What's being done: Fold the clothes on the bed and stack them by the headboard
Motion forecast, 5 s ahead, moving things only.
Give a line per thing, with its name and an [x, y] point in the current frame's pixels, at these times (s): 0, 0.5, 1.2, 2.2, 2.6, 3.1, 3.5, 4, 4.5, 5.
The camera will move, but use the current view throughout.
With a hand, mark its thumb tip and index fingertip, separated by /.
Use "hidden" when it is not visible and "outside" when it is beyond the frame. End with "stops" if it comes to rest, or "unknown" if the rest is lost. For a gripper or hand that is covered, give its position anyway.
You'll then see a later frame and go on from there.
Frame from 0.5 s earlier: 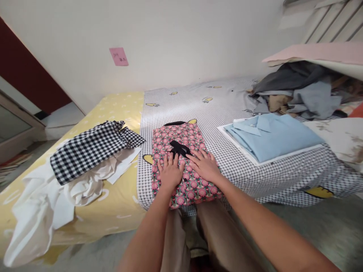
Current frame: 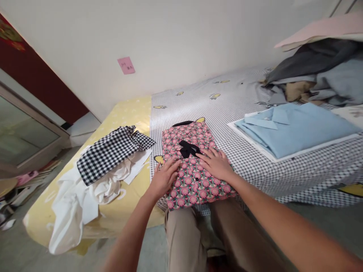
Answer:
pink floral shirt with black collar: [193, 165] [193, 165] [193, 165] [193, 165] [193, 165] [196, 164] [193, 155] [204, 189] [185, 159] [189, 157]
left hand: [174, 172]/[179, 162] [178, 172]/[179, 162] [178, 171]/[178, 161] [155, 203]/[164, 192] [165, 197]/[171, 181] [164, 184]/[169, 175] [163, 177]/[168, 175] [166, 217]/[171, 214] [155, 148]/[167, 153] [163, 154]/[155, 152]
right hand: [200, 162]/[196, 154] [200, 162]/[196, 154] [200, 162]/[196, 154] [240, 179]/[219, 173] [230, 180]/[216, 172] [225, 170]/[214, 166] [223, 166]/[213, 164] [238, 190]/[236, 192] [200, 141]/[204, 145] [209, 145]/[210, 146]

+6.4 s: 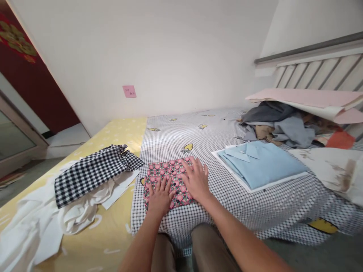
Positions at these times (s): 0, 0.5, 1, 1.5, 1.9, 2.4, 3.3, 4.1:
left hand: [173, 191]/[171, 179] [174, 191]/[171, 179] [141, 215]/[145, 203] [147, 219]/[142, 213] [151, 213]/[144, 209] [154, 208]/[149, 209] [143, 195]/[143, 190] [162, 181]/[160, 172]
right hand: [185, 175]/[183, 163] [178, 183]/[179, 173] [179, 184]/[180, 174] [180, 184]/[180, 174] [180, 183]/[180, 174] [180, 183]/[180, 174] [178, 183]/[179, 173] [177, 182]/[178, 172]

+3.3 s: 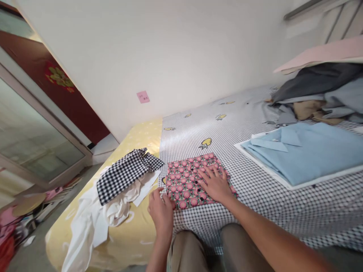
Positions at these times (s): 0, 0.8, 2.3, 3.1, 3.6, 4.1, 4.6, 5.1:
left hand: [165, 193]/[165, 189] [183, 179]/[179, 171] [182, 180]/[178, 171] [182, 179]/[178, 171] [196, 167]/[197, 158] [202, 167]/[198, 160] [191, 166]/[188, 159] [184, 168]/[179, 164]
right hand: [199, 180]/[198, 170] [197, 179]/[197, 170] [198, 162]/[204, 155] [206, 173]/[209, 163] [207, 174]/[209, 165] stops

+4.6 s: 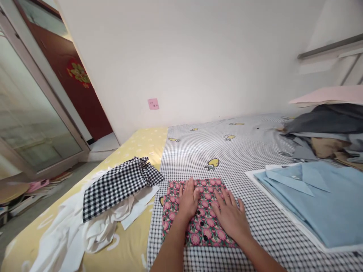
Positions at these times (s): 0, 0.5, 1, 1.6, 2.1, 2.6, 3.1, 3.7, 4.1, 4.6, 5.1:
pink floral shirt with black collar: [197, 212] [197, 212] [197, 212] [197, 212] [197, 212] [197, 212] [197, 212] [200, 211] [192, 167] [212, 203] [211, 202]
left hand: [196, 188]/[192, 179] [187, 189]/[181, 182] [177, 195]/[170, 187] [169, 214]/[164, 201] [167, 221]/[162, 207] [165, 220]/[161, 208] [167, 220]/[161, 208] [158, 217]/[160, 208] [165, 219]/[159, 207] stops
right hand: [214, 203]/[215, 192] [215, 204]/[216, 192] [215, 204]/[215, 192] [223, 210]/[219, 196] [232, 216]/[229, 200] [234, 211]/[233, 196] [209, 245]/[193, 218] [199, 219]/[188, 212] [192, 161]/[193, 158] [224, 213]/[225, 203] [242, 212]/[235, 205]

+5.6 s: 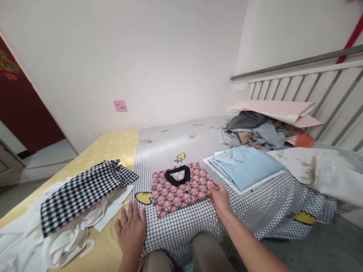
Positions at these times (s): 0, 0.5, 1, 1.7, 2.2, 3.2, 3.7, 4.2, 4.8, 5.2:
left hand: [141, 212]/[134, 203] [141, 212]/[134, 203] [145, 209]/[143, 198] [177, 194]/[168, 186] [165, 189]/[161, 182] [163, 192]/[156, 185] [160, 200]/[153, 191] stops
right hand: [208, 187]/[212, 182] [194, 181]/[192, 173] [193, 187]/[192, 179] [193, 187]/[192, 179] [194, 187]/[193, 179] [194, 186]/[193, 179] [212, 193]/[207, 183] stops

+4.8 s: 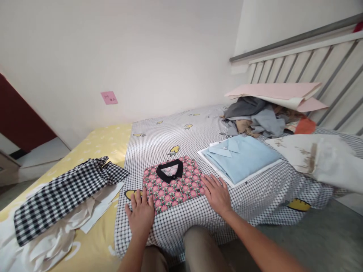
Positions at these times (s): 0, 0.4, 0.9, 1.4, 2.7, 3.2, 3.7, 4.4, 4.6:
left hand: [149, 198]/[143, 190] [149, 198]/[144, 190] [173, 182]/[164, 171] [176, 187]/[164, 180] [177, 187]/[166, 179] [176, 188]/[166, 178] stops
right hand: [205, 187]/[201, 178] [205, 187]/[200, 178] [206, 187]/[201, 178] [206, 187]/[202, 179] [167, 164]/[167, 165] [170, 169]/[169, 168] [168, 164]/[167, 157] [194, 185]/[192, 175] [197, 187]/[194, 177]

